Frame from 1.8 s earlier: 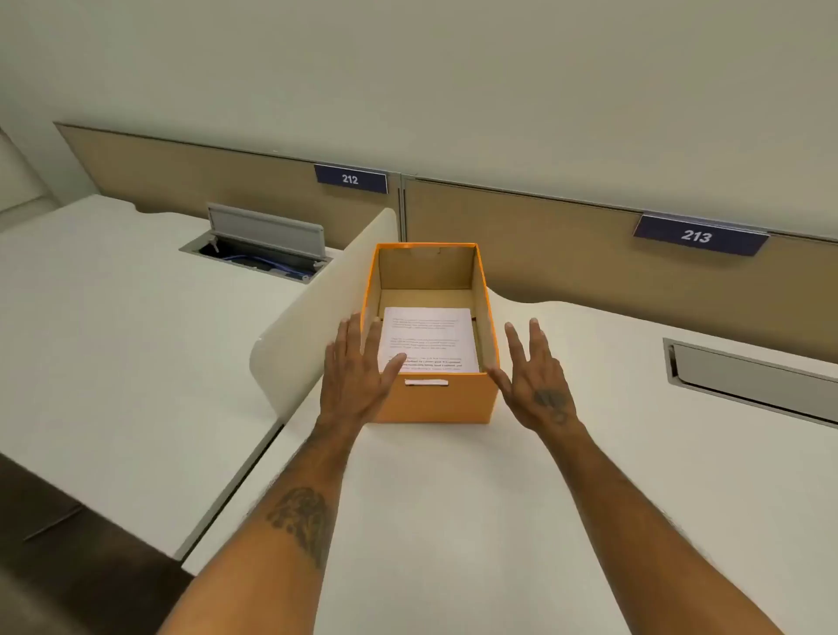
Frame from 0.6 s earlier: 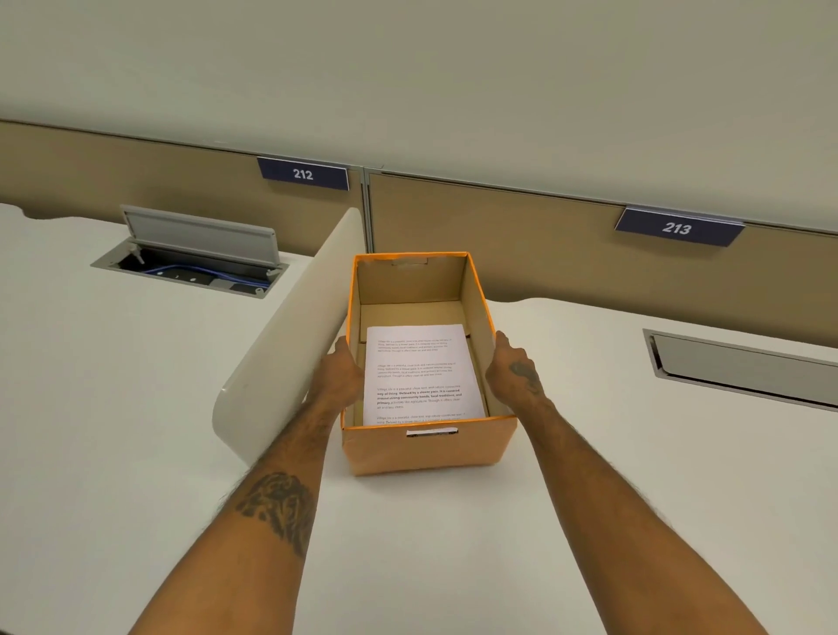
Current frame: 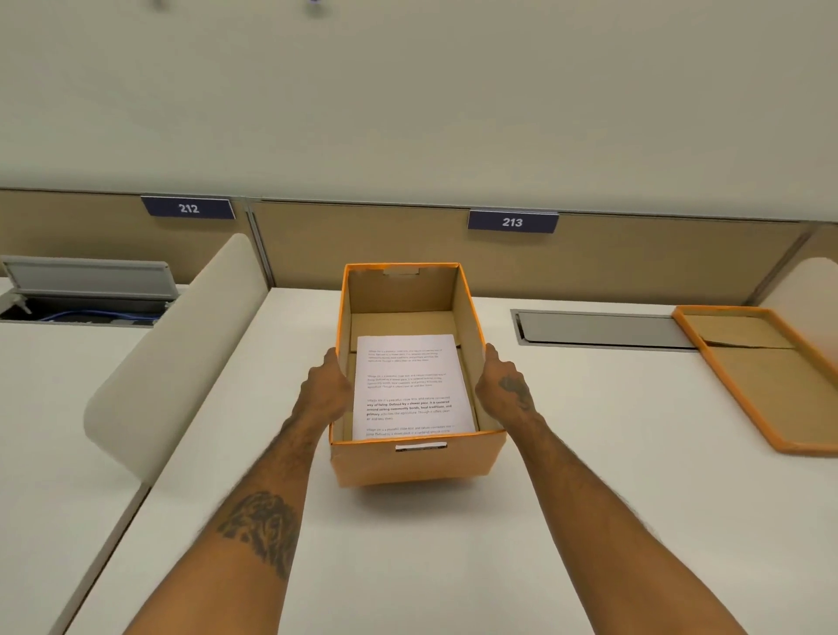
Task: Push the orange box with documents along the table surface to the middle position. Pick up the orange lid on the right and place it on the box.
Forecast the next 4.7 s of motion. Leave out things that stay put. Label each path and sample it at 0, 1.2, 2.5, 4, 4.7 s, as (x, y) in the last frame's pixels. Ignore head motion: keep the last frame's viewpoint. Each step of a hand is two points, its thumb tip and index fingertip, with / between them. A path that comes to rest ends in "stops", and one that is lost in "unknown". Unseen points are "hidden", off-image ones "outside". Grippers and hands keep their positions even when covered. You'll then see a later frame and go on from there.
orange box with documents: (411, 377) (552, 432) (545, 439) stops
left hand: (346, 378)/(334, 353) (498, 423)/(486, 400) (598, 382)/(567, 327) (773, 392)/(729, 367) (725, 403)/(711, 404)
right hand: (485, 378)/(493, 349) (650, 446)/(654, 418) (666, 390)/(686, 342) outside outside

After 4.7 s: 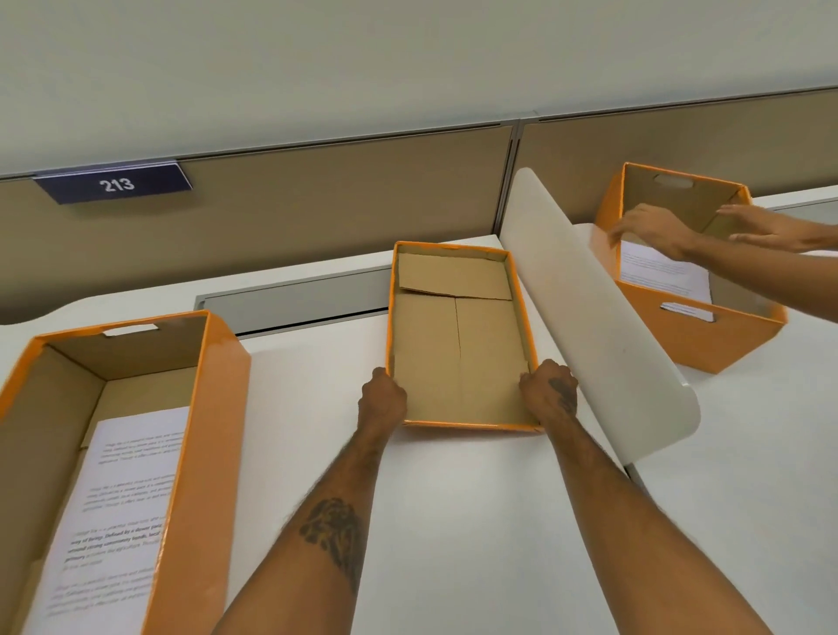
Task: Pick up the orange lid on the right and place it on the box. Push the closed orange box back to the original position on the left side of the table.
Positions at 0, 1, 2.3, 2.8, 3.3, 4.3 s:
orange box with documents: (120, 484) (120, 484) (120, 484) (120, 484) (120, 484) (128, 634)
orange box lid: (460, 338) (119, 271) outside (46, 438) (75, 469) (99, 477)
left hand: (387, 385)/(385, 384) outside outside outside outside outside
right hand: (529, 375)/(542, 376) (200, 350)/(198, 340) outside/(128, 323) (93, 417)/(129, 390) (120, 443)/(161, 417) (154, 445)/(188, 423)

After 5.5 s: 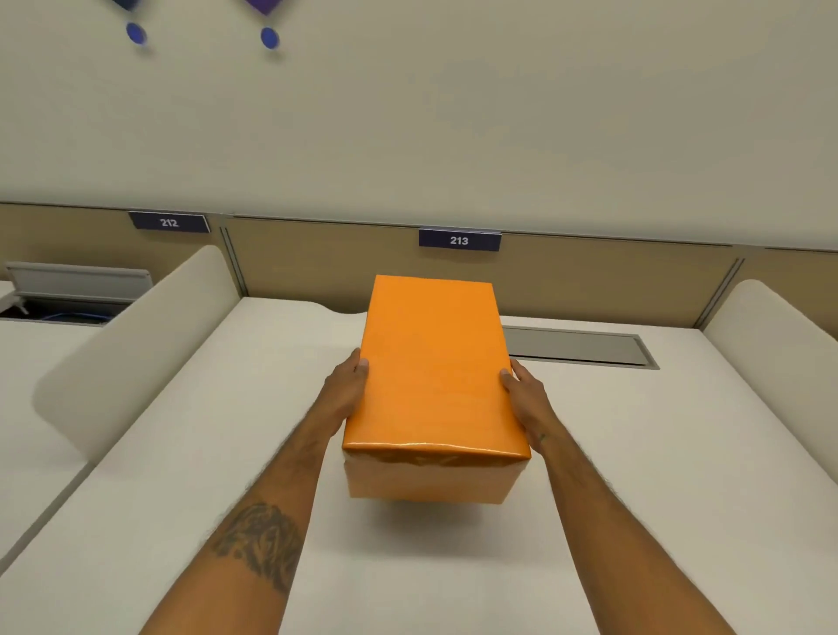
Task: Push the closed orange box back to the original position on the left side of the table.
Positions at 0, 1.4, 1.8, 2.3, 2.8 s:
orange box with documents: (429, 482) (192, 372) (203, 366) (213, 364) (213, 364)
orange box lid: (435, 364) (221, 300) (228, 296) stops
left hand: (366, 352)/(365, 349) (183, 298)/(172, 295) (195, 300)/(186, 292) (219, 299)/(208, 288) (221, 300)/(214, 287)
right hand: (506, 367)/(508, 360) (261, 298)/(286, 296) (265, 298)/(287, 297) (265, 295)/(289, 295) (261, 294)/(295, 294)

